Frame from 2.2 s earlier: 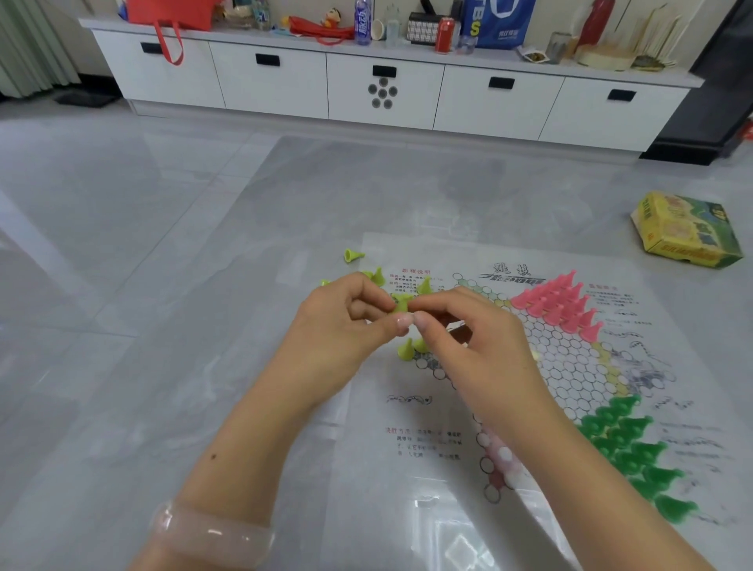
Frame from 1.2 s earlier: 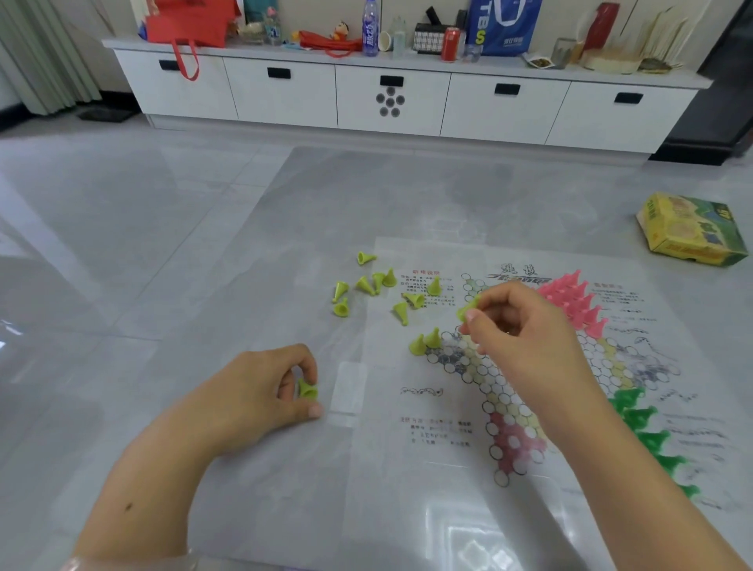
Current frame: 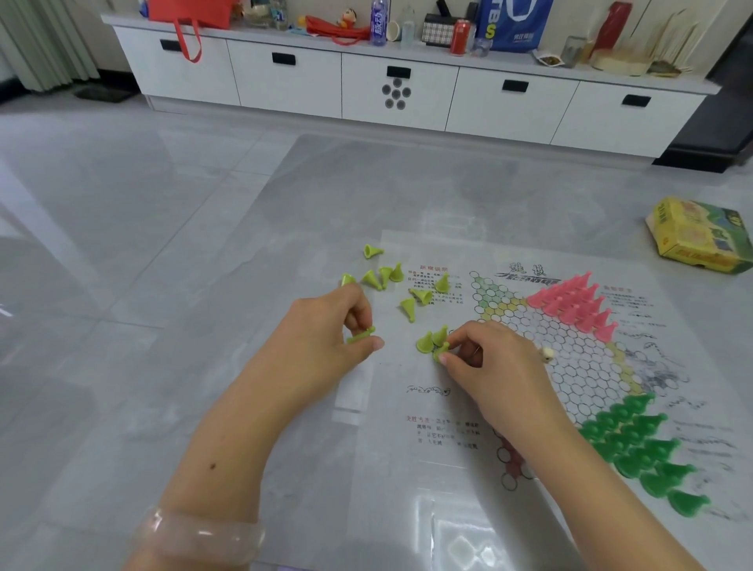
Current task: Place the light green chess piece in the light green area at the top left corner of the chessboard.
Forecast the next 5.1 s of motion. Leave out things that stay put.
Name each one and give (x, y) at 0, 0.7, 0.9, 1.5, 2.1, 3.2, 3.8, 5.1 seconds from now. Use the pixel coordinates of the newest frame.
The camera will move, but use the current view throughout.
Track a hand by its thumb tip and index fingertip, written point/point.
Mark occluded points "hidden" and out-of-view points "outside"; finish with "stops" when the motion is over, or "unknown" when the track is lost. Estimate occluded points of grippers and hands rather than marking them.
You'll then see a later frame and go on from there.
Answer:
light green cone piece: (361, 336) (423, 319) (435, 320) (478, 305) (490, 296) (479, 315) (456, 330) hidden
bunch of light green cone pieces: hidden hidden hidden hidden hidden (351, 301) (363, 320) (417, 344)
left hand: (383, 335)/(369, 328) (412, 319)/(418, 318) (427, 327)/(426, 317) (401, 306)/(421, 298) (377, 283)/(357, 261) (356, 265)/(365, 288) (377, 279)/(377, 288) (441, 289)/(446, 323)
right hand: (438, 348)/(441, 347) (432, 325)/(423, 306) (427, 330)/(421, 308) (461, 306)/(467, 300) (474, 294)/(478, 288) (482, 312)/(474, 306) (460, 329)/(453, 324) (435, 309)/(430, 294)

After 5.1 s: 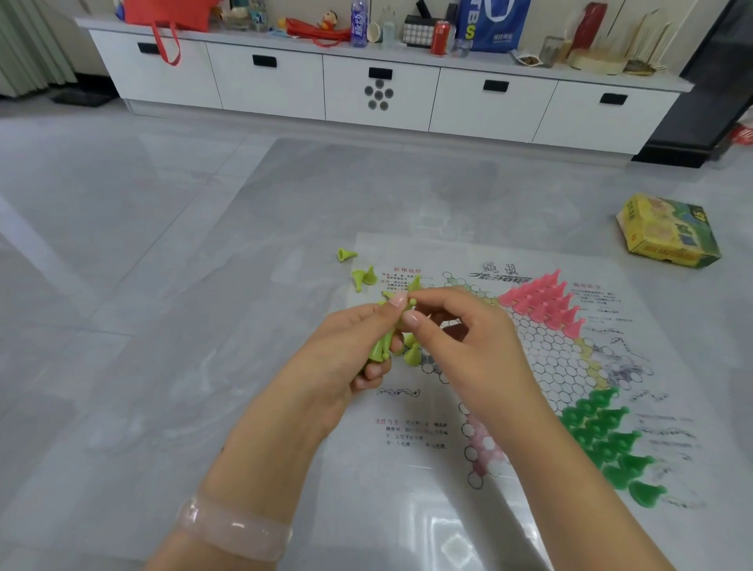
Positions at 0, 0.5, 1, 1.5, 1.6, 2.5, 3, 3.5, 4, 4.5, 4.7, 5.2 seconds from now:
light green cone piece: (408, 305) (446, 325) (429, 347) stops
light green cone piece: hidden hidden hidden hidden hidden (406, 318) (443, 316) (434, 359) (429, 365) stops
bunch of light green cone pieces: (381, 347) (354, 336) (344, 316) (337, 314) (336, 314) (354, 331) (364, 340) (355, 341) (350, 338) (358, 344) (370, 347) (371, 349)
left hand: (405, 292)/(409, 325) (369, 308)/(382, 310) (372, 295)/(386, 306) (370, 300)/(371, 312) (369, 304)/(368, 313) (400, 308)/(395, 302) (381, 301)/(384, 313) (365, 326)/(371, 307) (360, 321)/(366, 303) (377, 301)/(381, 308) (389, 295)/(393, 320) (393, 300)/(395, 323)
right hand: (398, 312)/(390, 297) (451, 316)/(439, 311) (438, 337)/(432, 336) (432, 336)/(427, 336) (431, 337)/(426, 336) (414, 310)/(392, 314) (440, 313)/(436, 308) (440, 350)/(431, 349) (429, 354)/(426, 353) (431, 346)/(433, 352) (454, 316)/(448, 336) (442, 332)/(423, 326)

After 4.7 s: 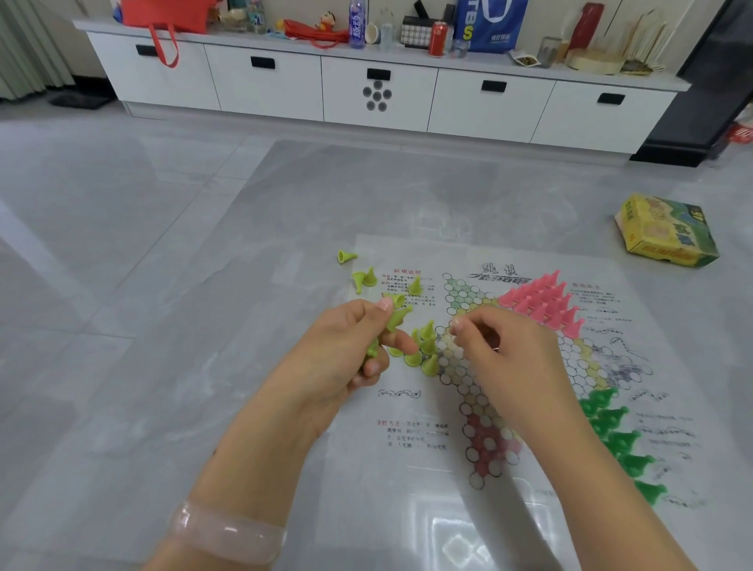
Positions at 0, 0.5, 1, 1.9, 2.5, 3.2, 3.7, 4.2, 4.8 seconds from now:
light green cone piece: (397, 317) (397, 321) (390, 316) (408, 381) (404, 378) (405, 376) (397, 313) (454, 293) (451, 317)
left hand: (390, 297)/(394, 321) (394, 302)/(396, 325) (387, 301)/(391, 323) (407, 356)/(427, 369) (401, 351)/(424, 360) (400, 351)/(423, 365) (391, 287)/(407, 318) (388, 303)/(402, 314) (368, 311)/(381, 304)
right hand: (455, 318)/(449, 337) (443, 334)/(423, 327) (439, 342)/(425, 338) (434, 337)/(425, 333) (438, 340)/(429, 333) (443, 323)/(425, 315) (422, 312)/(405, 308) (447, 299)/(445, 289) (455, 315)/(449, 307)

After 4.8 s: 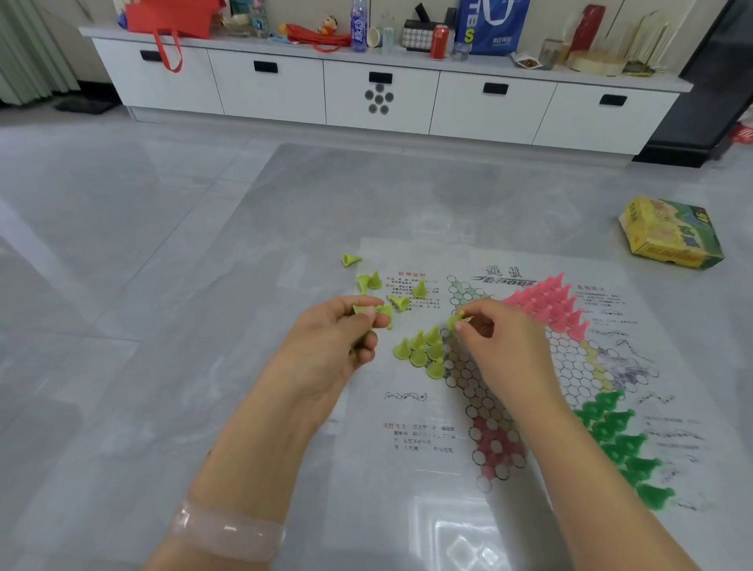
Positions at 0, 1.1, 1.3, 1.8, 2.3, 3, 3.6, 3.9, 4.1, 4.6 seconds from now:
light green cone piece: (362, 311) (387, 316) (407, 317) (467, 314) (453, 342) stops
light green cone piece: hidden hidden hidden hidden (390, 311) (385, 307) (426, 328) (445, 307) (477, 285) (486, 279)
bunch of light green cone pieces: hidden (376, 355) (390, 362) hidden hidden hidden hidden hidden hidden hidden
left hand: (373, 314)/(386, 307) (383, 289)/(421, 334) (403, 293)/(419, 345) (382, 332)/(401, 317) (399, 312)/(390, 302) (385, 311)/(386, 300) (420, 335)/(424, 317) (396, 320)/(409, 312) (387, 305)/(403, 292) (381, 297)/(389, 292)
right hand: (460, 318)/(453, 309) (447, 305)/(433, 288) (406, 327)/(392, 315) (466, 311)/(460, 303) (457, 335)/(454, 335) (451, 335)/(449, 334) (425, 324)/(418, 312) (440, 307)/(437, 301) (476, 282)/(471, 275) (488, 276)/(480, 269)

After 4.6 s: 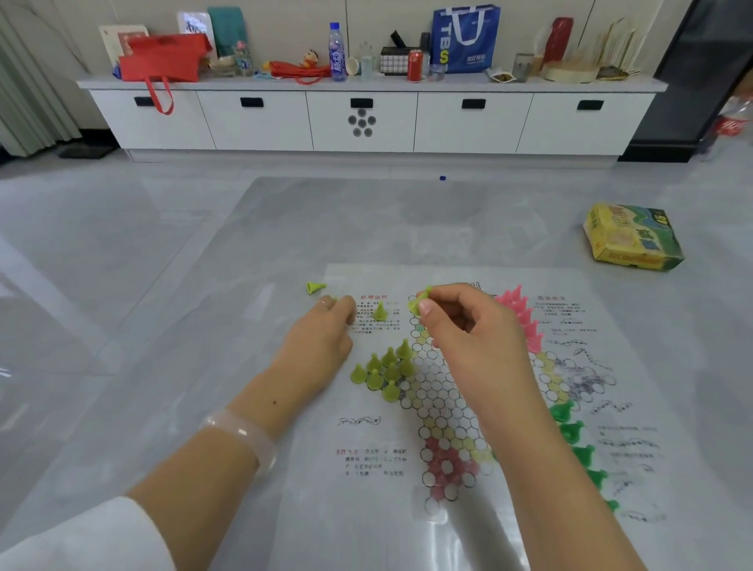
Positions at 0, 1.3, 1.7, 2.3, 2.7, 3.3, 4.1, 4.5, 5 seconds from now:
light green cone piece: (419, 303) (412, 319) (417, 358) (404, 382) stops
light green cone piece: hidden hidden hidden hidden (315, 337) (319, 339) (370, 373) (411, 380) (407, 401)
bunch of light green cone pieces: hidden (304, 358) (310, 344) (296, 367) (302, 371) (304, 373) (334, 377) (320, 375) (305, 371)
left hand: (341, 322)/(349, 316) (306, 322)/(316, 343) (323, 317)/(317, 334) (319, 326)/(308, 342) (332, 341)/(331, 338) (337, 343)/(335, 339) (380, 383)/(368, 370) (338, 336)/(342, 353) (320, 351)/(332, 339)
right hand: (421, 299)/(414, 293) (413, 314)/(407, 308) (420, 349)/(412, 346) (411, 370)/(403, 368) (409, 372)/(401, 368) (406, 373)/(399, 368) (369, 370)/(358, 369) (417, 376)/(413, 384) (414, 387)/(410, 388)

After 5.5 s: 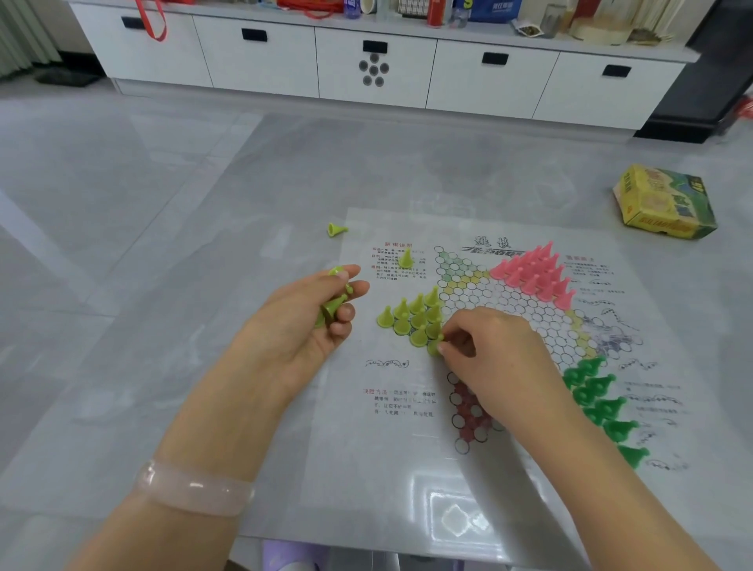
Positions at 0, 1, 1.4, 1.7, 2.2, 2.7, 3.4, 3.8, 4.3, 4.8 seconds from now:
light green cone piece: (340, 277) (433, 321) (465, 328) (455, 351) (453, 354) stops
light green cone piece: (333, 307) (360, 311) (371, 312) (367, 306) (361, 295) (367, 299) (413, 327) (457, 294) (454, 335) (452, 337)
bunch of light green cone pieces: (331, 308) hidden hidden (336, 325) (339, 324) (341, 324) (362, 335) (374, 341) (367, 330) (360, 320)
left hand: (350, 274)/(365, 270) (424, 315)/(421, 308) (385, 283)/(394, 289) (361, 301)/(375, 281) (364, 271)/(373, 275) (374, 276)/(376, 281) (414, 292)/(424, 329) (388, 268)/(422, 313) (374, 311)/(393, 288) (367, 304)/(383, 281)
right hand: (439, 335)/(437, 336) (428, 331)/(422, 318) (467, 329)/(460, 319) (456, 345)/(452, 337) (444, 349)/(448, 336) (444, 350)/(446, 333) (420, 336)/(402, 310) (454, 304)/(451, 295) (458, 329)/(453, 321) (455, 333)/(447, 319)

